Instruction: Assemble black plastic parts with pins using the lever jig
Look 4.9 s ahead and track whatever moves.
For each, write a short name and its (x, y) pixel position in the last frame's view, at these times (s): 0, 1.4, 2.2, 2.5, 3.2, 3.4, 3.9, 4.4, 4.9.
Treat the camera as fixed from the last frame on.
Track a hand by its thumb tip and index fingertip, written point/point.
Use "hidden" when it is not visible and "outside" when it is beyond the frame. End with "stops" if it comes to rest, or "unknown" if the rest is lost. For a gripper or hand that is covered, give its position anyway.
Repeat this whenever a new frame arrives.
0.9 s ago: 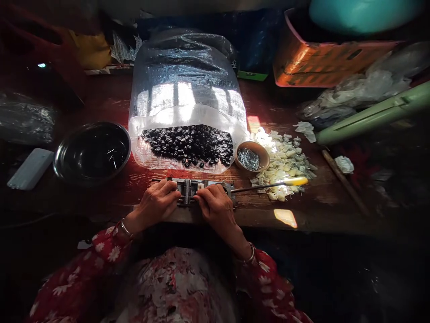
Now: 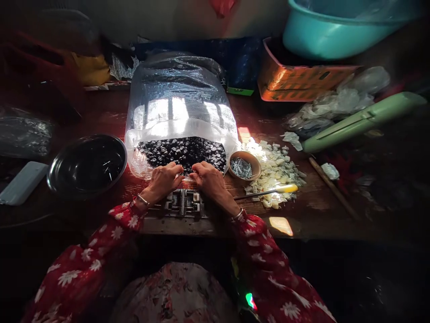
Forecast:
thin metal pins: hidden hidden hidden hidden hidden (238, 163) (243, 161) (223, 178) (190, 201)
left hand: (181, 177)/(180, 175) (171, 197)/(174, 196) (171, 197)/(174, 197) (171, 196)/(174, 194) (170, 196)/(172, 193) (170, 196)/(172, 194) (170, 196)/(172, 194) (191, 196)/(190, 186) (179, 196)/(182, 197)
right hand: (193, 173)/(192, 173) (191, 194)/(193, 197) (192, 197)/(191, 197) (220, 184)/(215, 184) (235, 162)/(232, 166) (239, 159)/(236, 163) (246, 158)/(243, 158) (225, 179)/(224, 179) (202, 193)/(199, 194)

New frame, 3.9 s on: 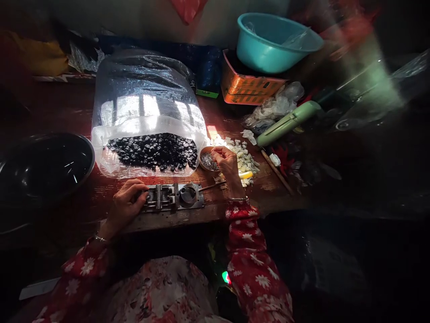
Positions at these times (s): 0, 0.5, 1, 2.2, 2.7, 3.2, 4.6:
yellow-handled jig lever: (220, 183) (220, 183) (220, 183) (220, 183) (220, 183) hidden (197, 236)
thin metal pins: (211, 155) (194, 170) (165, 195) hidden hidden hidden hidden
left hand: (146, 192)/(148, 190) (166, 189)/(164, 180) (155, 192)/(158, 192) (151, 202)/(155, 202) (146, 197)/(146, 190) (153, 207)/(149, 187) (159, 214)/(151, 186)
right hand: (213, 152)/(211, 152) (195, 170)/(194, 171) (175, 185)/(173, 187) (213, 183)/(211, 182) (243, 206)/(241, 201) unknown

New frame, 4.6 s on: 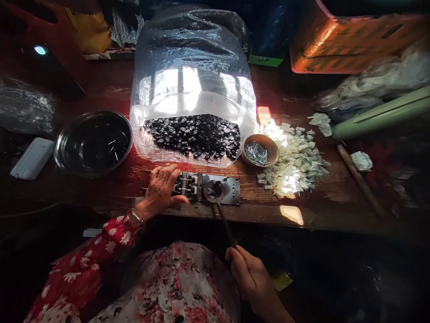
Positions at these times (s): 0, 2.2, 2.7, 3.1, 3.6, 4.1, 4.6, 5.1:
yellow-handled jig lever: (229, 235) (278, 184) stops
black plastic parts joined with pins: (184, 184) (108, 156) hidden hidden hidden hidden hidden hidden
left hand: (189, 202)/(182, 171) (121, 153)/(117, 154) (183, 153)/(188, 152) (179, 165)/(179, 163) (175, 188)/(180, 186) (177, 189)/(176, 192) (186, 162)/(186, 163) (189, 156)/(192, 155)
right hand: (231, 249)/(229, 266) (213, 157)/(209, 156) (210, 161)/(206, 159) (209, 186)/(204, 183) (202, 192)/(198, 191) (202, 192)/(198, 192) (209, 166)/(203, 166) (204, 155)/(200, 156)

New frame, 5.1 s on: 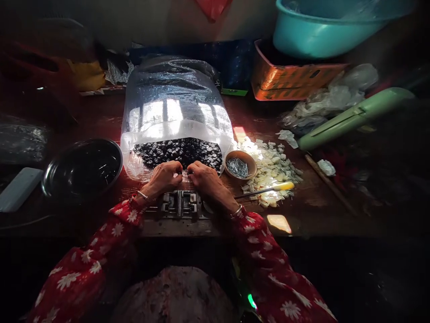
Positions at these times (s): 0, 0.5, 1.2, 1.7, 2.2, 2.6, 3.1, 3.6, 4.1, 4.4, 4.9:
thin metal pins: hidden hidden hidden hidden hidden (245, 164) (187, 200) (181, 204) hidden hidden hidden
left hand: (179, 175)/(181, 173) (169, 198)/(173, 197) (168, 198)/(171, 199) (169, 196)/(171, 196) (169, 197)/(171, 195) (168, 197)/(168, 192) (181, 202)/(182, 204) (174, 206)/(179, 206) (175, 212)/(180, 209) (174, 211)/(180, 209) (168, 201)/(168, 193)
right hand: (192, 173)/(189, 174) (194, 198)/(188, 199) (190, 197)/(188, 198) (235, 170)/(229, 170) (240, 162)/(236, 166) (245, 163)/(242, 167) (193, 197)/(194, 203) (190, 198)/(187, 201) (182, 199)/(177, 201) (202, 193)/(193, 193) (262, 197)/(263, 196)

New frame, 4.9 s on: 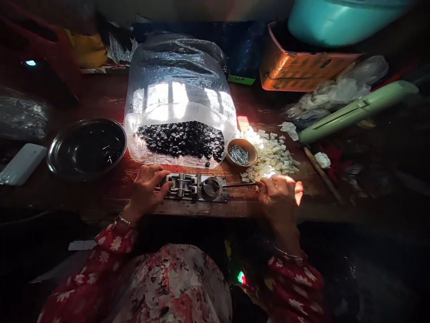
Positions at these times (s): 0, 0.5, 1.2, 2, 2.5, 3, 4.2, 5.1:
yellow-handled jig lever: (255, 184) (237, 227) (223, 228) (211, 229) (250, 204) (259, 177) (254, 177) (254, 177)
black plastic parts joined with pins: (181, 186) (181, 186) (181, 186) (181, 186) (181, 181) (136, 148) hidden hidden
left hand: (170, 181)/(171, 174) (177, 195)/(174, 172) (179, 198)/(174, 173) (172, 190)/(175, 177) (176, 188)/(177, 190) (135, 162)/(131, 162) (174, 152)/(174, 152) (173, 187)/(175, 184)
right hand: (259, 182)/(260, 182) (240, 234)/(251, 251) (226, 239)/(225, 256) (211, 241)/(208, 257) (247, 205)/(250, 209) (226, 177)/(223, 178) (208, 175)/(207, 173) (193, 189)/(191, 189)

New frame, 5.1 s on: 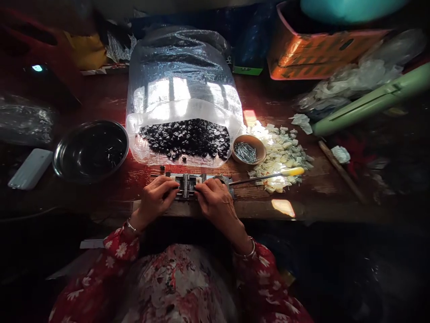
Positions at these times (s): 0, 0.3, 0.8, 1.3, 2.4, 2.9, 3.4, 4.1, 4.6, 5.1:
left hand: (177, 189)/(178, 186) (176, 191)/(177, 188) (174, 189)/(174, 187) (167, 175)/(165, 177) (172, 183)/(179, 182) (174, 182)/(181, 180) (176, 180)/(182, 178) (178, 184)/(179, 178) stops
right hand: (197, 191)/(195, 190) (197, 190)/(196, 194) (197, 191)/(196, 190) (198, 183)/(195, 182) (197, 181)/(194, 181) (196, 180)/(194, 182) (197, 180)/(194, 182) (215, 170)/(211, 171) (246, 151)/(242, 152) (250, 146)/(245, 148)

